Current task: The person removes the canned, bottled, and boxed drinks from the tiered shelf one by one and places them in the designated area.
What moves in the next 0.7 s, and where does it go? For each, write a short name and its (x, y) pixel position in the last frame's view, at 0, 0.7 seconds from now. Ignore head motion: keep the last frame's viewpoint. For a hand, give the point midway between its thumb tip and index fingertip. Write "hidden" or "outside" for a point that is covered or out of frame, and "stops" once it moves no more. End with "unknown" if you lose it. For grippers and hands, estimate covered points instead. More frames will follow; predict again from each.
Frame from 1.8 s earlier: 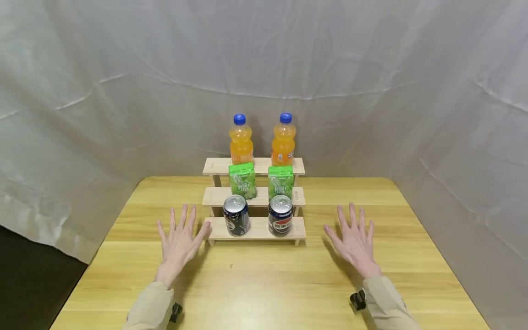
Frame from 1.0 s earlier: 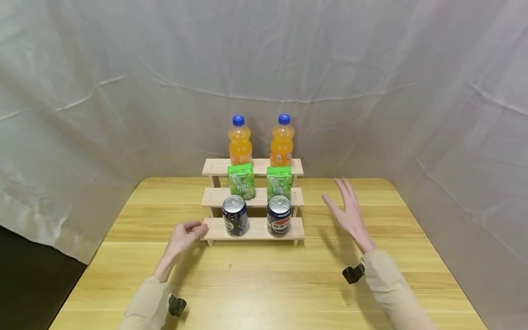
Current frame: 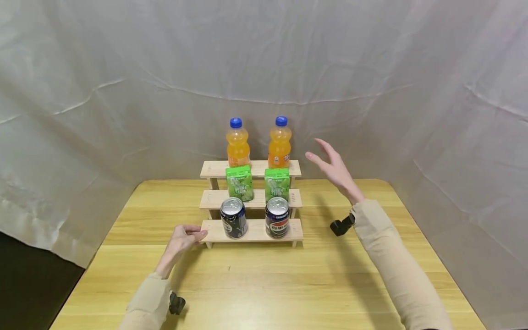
right hand: (313, 146) (286, 126)

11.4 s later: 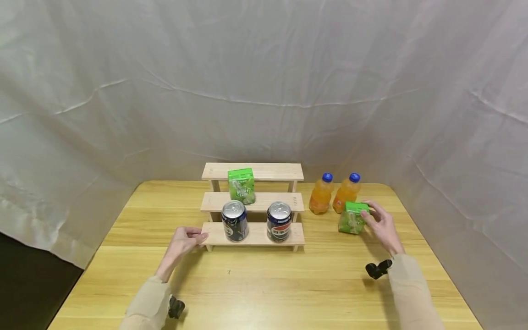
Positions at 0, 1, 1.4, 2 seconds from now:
right hand: (362, 207) (312, 191) (277, 182) (249, 174)

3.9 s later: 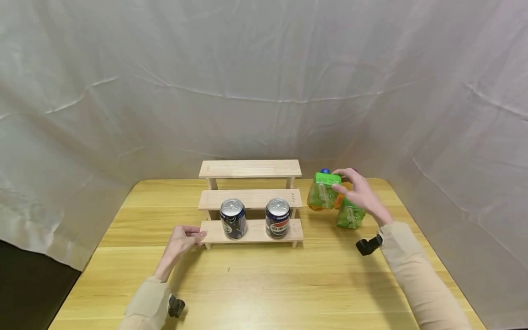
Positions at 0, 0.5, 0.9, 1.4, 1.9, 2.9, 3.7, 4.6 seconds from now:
green drink carton: (324, 191) (322, 206) stops
dark Pepsi can: (278, 218) (278, 218) (278, 218) (278, 218) (278, 218) (278, 218) (286, 218) (342, 227)
right hand: (333, 181) (329, 195) (326, 200) (331, 200) (318, 197) (277, 211) (287, 212) (345, 221)

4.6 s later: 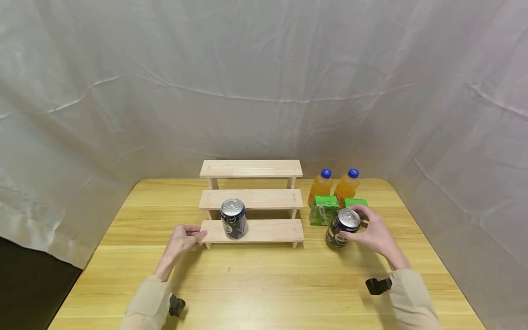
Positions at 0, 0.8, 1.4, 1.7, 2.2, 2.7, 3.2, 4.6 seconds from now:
dark Pepsi can: (342, 228) (355, 231) stops
dark Pepsi can: (233, 218) (233, 218) (233, 218) (233, 218) (233, 218) (233, 218) (235, 219) (324, 227)
right hand: (345, 222) (359, 225) (347, 211) (301, 211) (252, 214) (232, 212) (232, 213) (326, 220)

